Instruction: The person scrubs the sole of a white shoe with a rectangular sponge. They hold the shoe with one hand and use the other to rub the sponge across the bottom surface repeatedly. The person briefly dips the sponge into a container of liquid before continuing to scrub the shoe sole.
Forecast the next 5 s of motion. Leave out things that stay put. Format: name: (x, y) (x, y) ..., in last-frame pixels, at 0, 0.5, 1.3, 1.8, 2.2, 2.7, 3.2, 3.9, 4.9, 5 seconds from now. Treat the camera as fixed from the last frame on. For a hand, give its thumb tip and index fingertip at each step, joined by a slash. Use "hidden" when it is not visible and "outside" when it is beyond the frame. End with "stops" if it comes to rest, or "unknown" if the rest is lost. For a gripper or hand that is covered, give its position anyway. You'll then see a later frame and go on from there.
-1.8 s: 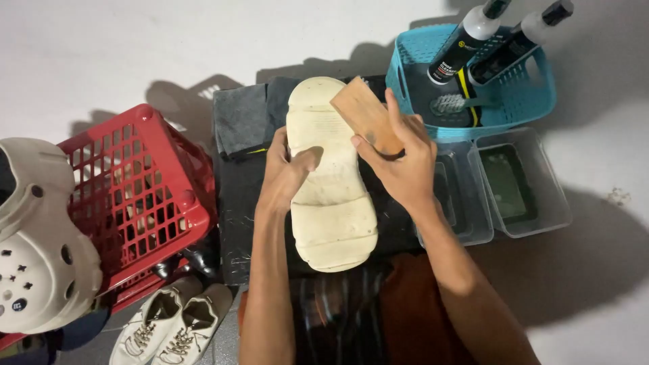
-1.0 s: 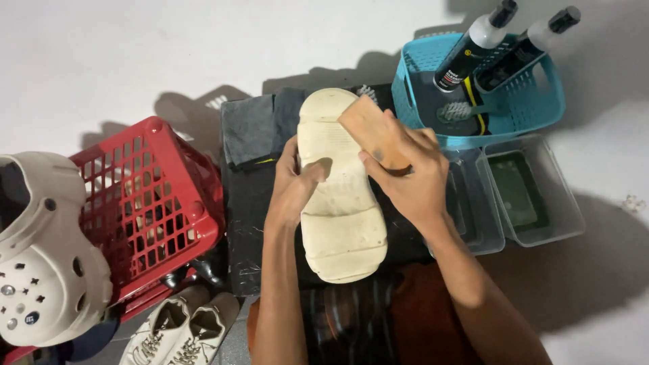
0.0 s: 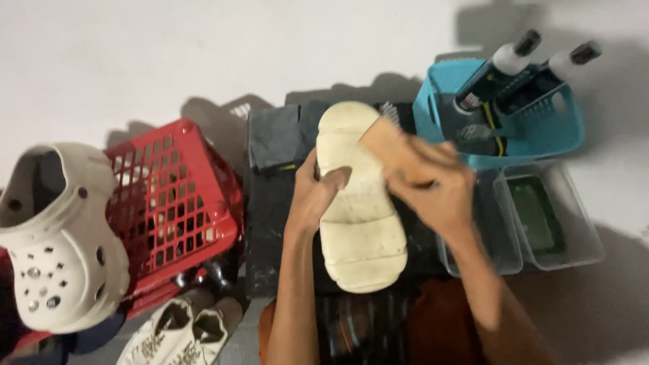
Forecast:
rectangular tan scrubbing block: (398, 152) (372, 167) (373, 158) (377, 155) (371, 164) (387, 155) (382, 162) (398, 149) (399, 149) (395, 156)
left hand: (346, 178)/(338, 145) (348, 174)/(333, 141) (351, 175)/(327, 141) (359, 168)/(327, 140) (349, 178)/(327, 140) (355, 177)/(333, 141) (351, 177)/(331, 141) (350, 177)/(334, 142) stops
right hand: (390, 172)/(396, 145) (362, 186)/(372, 155) (365, 174)/(379, 144) (366, 170)/(381, 138) (360, 180)/(376, 148) (373, 170)/(391, 137) (369, 178)/(381, 143) (391, 168)/(399, 139) (389, 171)/(399, 136) (385, 184)/(393, 145)

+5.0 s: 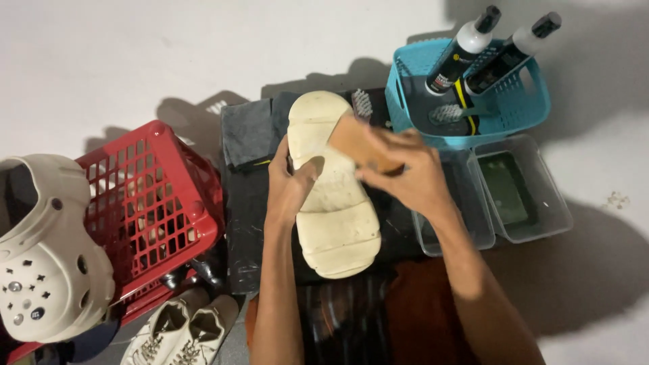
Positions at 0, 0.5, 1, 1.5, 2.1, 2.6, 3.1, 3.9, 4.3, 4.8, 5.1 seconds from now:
rectangular tan scrubbing block: (365, 144) (362, 205) (367, 221) (341, 219) (344, 212) (333, 246) (383, 219) (375, 225) (370, 163) (375, 150) (378, 152)
right hand: (359, 173)/(362, 133) (374, 228)/(354, 190) (383, 245)/(356, 208) (352, 240)/(331, 198) (350, 235)/(337, 195) (344, 260)/(320, 229) (382, 243)/(379, 203) (374, 250)/(373, 203) (363, 192)/(369, 142) (366, 167)/(376, 126) (371, 174)/(379, 133)

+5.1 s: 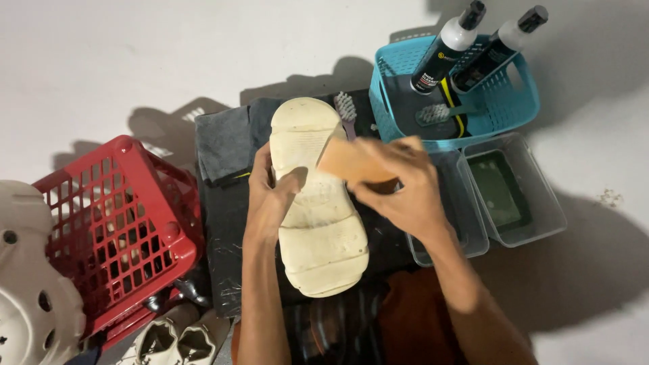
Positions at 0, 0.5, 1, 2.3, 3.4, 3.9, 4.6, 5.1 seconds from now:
rectangular tan scrubbing block: (358, 162) (353, 170) (348, 177) (339, 186) (337, 195) (332, 201) (321, 202) (323, 199)
left hand: (303, 180)/(284, 140) (305, 179)/(283, 146) (302, 178)/(280, 147) (293, 159)/(283, 144) stops
right hand: (353, 184)/(357, 143) (344, 194)/(352, 153) (338, 200)/(347, 160) (333, 205)/(331, 165) (331, 220)/(330, 179) (332, 225)/(325, 185) (320, 224)/(310, 191) (321, 222)/(316, 194)

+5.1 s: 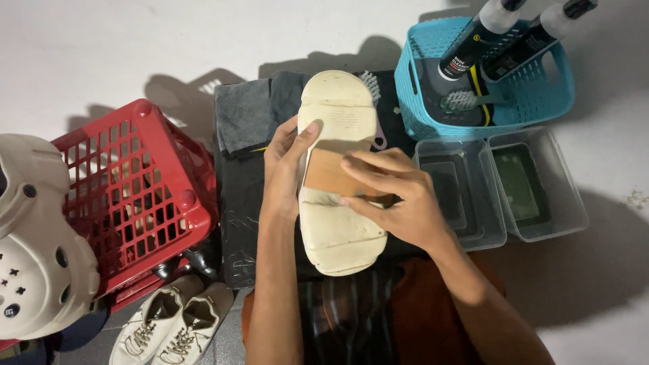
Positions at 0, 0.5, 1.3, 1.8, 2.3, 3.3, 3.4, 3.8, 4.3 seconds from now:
rectangular tan scrubbing block: (348, 173) (345, 187) (341, 186) (351, 184) (363, 184) (341, 188) (345, 174) (343, 182) (344, 182)
left hand: (315, 130)/(305, 119) (313, 128)/(305, 118) (312, 128)/(304, 119) (315, 128)/(306, 117) (317, 124)/(306, 117) (274, 118)/(304, 114) (270, 117)/(306, 113) (276, 118)/(307, 116) (270, 120)/(306, 117)
right hand: (344, 197)/(342, 167) (341, 209)/(339, 176) (341, 208)/(332, 177) (350, 208)/(344, 178) (363, 207)/(356, 175) (347, 209)/(341, 173) (351, 196)/(346, 162) (349, 204)/(346, 172) (353, 205)/(345, 170)

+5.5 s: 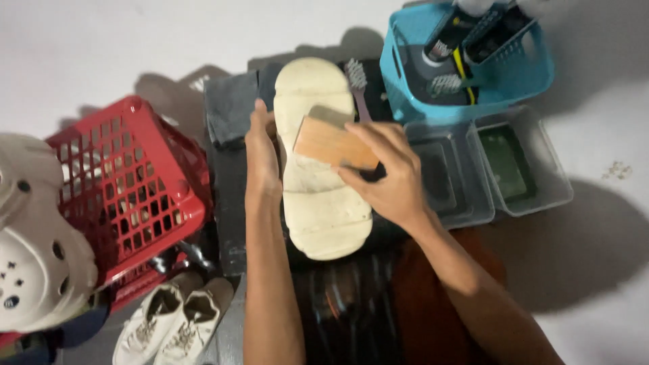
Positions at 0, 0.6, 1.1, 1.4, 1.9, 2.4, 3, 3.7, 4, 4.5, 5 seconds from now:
rectangular tan scrubbing block: (338, 145) (328, 152) (327, 145) (324, 152) (324, 143) (325, 136) (325, 143) (361, 105) (356, 98) (335, 70) (350, 81)
left hand: (258, 102)/(294, 108) (246, 112)/(293, 112) (244, 107)/(294, 111) (248, 105)/(295, 109) (255, 104)/(293, 107) (241, 109)/(289, 110) (254, 104)/(291, 106) (283, 101)/(291, 105) (297, 106)/(293, 113) (293, 109)/(289, 115) (306, 113)/(292, 111)
right hand: (337, 161)/(344, 122) (330, 169)/(330, 130) (331, 163)/(333, 125) (323, 173)/(326, 130) (330, 162)/(331, 125) (329, 150)/(331, 113) (329, 156)/(332, 119) (353, 129)/(374, 87) (350, 118)/(359, 81) (336, 92)/(317, 60) (351, 103)/(335, 75)

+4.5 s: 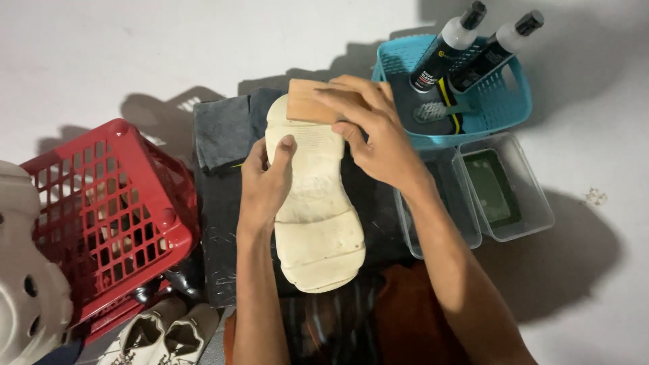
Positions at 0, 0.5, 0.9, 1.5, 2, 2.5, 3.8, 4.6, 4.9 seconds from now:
rectangular tan scrubbing block: (331, 102) (345, 112) (352, 111) (350, 107) (336, 100) (331, 105) (302, 125) (301, 107) (300, 104)
left hand: (289, 138)/(283, 141) (302, 142)/(286, 137) (298, 143)/(285, 135) (295, 141)/(281, 130) (299, 145)/(283, 127) (299, 144)/(283, 126) (319, 149)/(283, 139) (332, 156)/(291, 147) (331, 155)/(292, 146)
right hand: (332, 122)/(313, 94) (345, 132)/(330, 107) (353, 131)/(338, 109) (346, 130)/(338, 99) (338, 122)/(327, 92) (331, 129)/(332, 95) (317, 147)/(318, 117) (315, 127)/(307, 103) (313, 129)/(310, 103)

